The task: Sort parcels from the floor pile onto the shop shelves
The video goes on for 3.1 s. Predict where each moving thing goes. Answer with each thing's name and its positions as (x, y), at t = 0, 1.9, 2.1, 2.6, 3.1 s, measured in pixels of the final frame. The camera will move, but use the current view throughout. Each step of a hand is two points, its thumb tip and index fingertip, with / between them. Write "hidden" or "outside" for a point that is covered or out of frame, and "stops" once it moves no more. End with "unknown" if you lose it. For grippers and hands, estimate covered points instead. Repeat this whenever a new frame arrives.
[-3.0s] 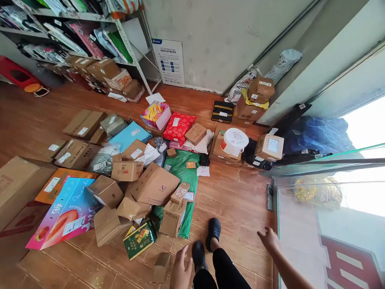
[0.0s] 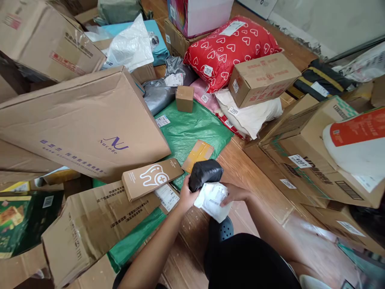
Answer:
small white mailer bag: (214, 201) (203, 222) (196, 221) (180, 245) outside
small black plastic parcel: (205, 173) (197, 200) (193, 198) (200, 210) (173, 242)
flat brown box with tooth drawing: (153, 177) (144, 181) (149, 180) (195, 159) (190, 161)
small brown box with white shipping label: (167, 197) (167, 197) (167, 197) (167, 197) (178, 207)
left hand: (202, 188)/(196, 177) (206, 214)/(196, 195) (199, 215)/(190, 194) (190, 236)/(192, 208) (158, 274)/(169, 241)
right hand: (223, 207)/(215, 190) (168, 189)/(153, 164) (170, 195)/(162, 166) (186, 177)/(194, 167) (176, 214)/(174, 188)

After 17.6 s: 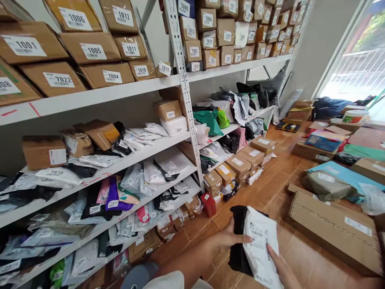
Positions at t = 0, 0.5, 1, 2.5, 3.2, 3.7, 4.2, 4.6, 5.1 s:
small white mailer bag: (263, 246) (192, 185) (161, 158) (150, 110) (149, 111) (151, 117) stops
small black plastic parcel: (239, 239) (180, 185) (156, 162) (146, 117) (146, 118) (148, 123) (147, 120) stops
left hand: (254, 246)/(244, 215) (180, 183)/(181, 177) (159, 159)/(162, 157) (145, 133)/(150, 130) (143, 128)/(147, 131) (138, 135)/(144, 124) (141, 131)/(141, 133) (143, 138)/(147, 137) (137, 137)/(142, 132)
right hand: (263, 240)/(260, 237) (197, 182)/(198, 180) (168, 160)/(175, 154) (149, 123)/(154, 113) (149, 126)/(153, 113) (152, 132)/(156, 118) (145, 129)/(147, 126) (147, 133)/(147, 126) (146, 132)/(146, 127)

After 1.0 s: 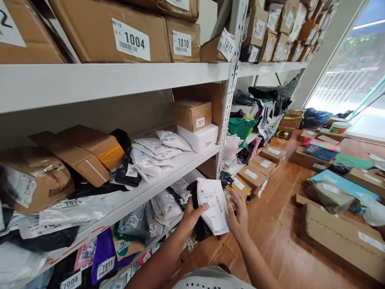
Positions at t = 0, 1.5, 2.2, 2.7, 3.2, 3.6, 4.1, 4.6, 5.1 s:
small white mailer bag: (214, 206) (185, 117) (184, 117) (182, 128) (187, 128) (186, 127) (190, 130) stops
small black plastic parcel: (197, 209) (174, 126) (175, 129) (174, 136) (174, 131) (174, 134) (174, 132) (181, 139) (181, 139)
stack of white labelled mailer bags: (158, 153) (158, 160) (158, 158) (156, 158) (155, 157) (156, 156) (156, 158) (157, 159) (154, 159)
left hand: (208, 205)/(202, 195) (171, 154)/(178, 148) (169, 145)/(173, 149) (160, 158)/(168, 138) (167, 150)/(163, 154) (167, 162)/(172, 159) (162, 163)/(166, 151) (160, 154)/(167, 153) (162, 153)/(171, 151)
right hand: (225, 209)/(228, 193) (180, 138)/(189, 122) (180, 142)/(189, 121) (180, 150)/(188, 129) (171, 146)/(173, 140) (174, 153)/(173, 141) (174, 153)/(174, 143) (169, 162)/(176, 156) (162, 163)/(162, 157)

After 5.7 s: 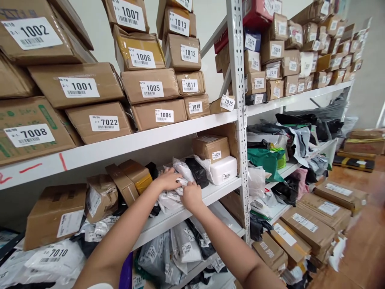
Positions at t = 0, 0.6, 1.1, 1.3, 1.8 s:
left hand: (180, 183)/(183, 179) (182, 175)/(179, 163) (181, 175)/(184, 176) (180, 177)/(184, 177) (175, 181)/(179, 179)
right hand: (181, 193)/(182, 190) (170, 200)/(176, 190) (198, 179)/(206, 171) (193, 183)/(200, 170) (188, 182)/(196, 171)

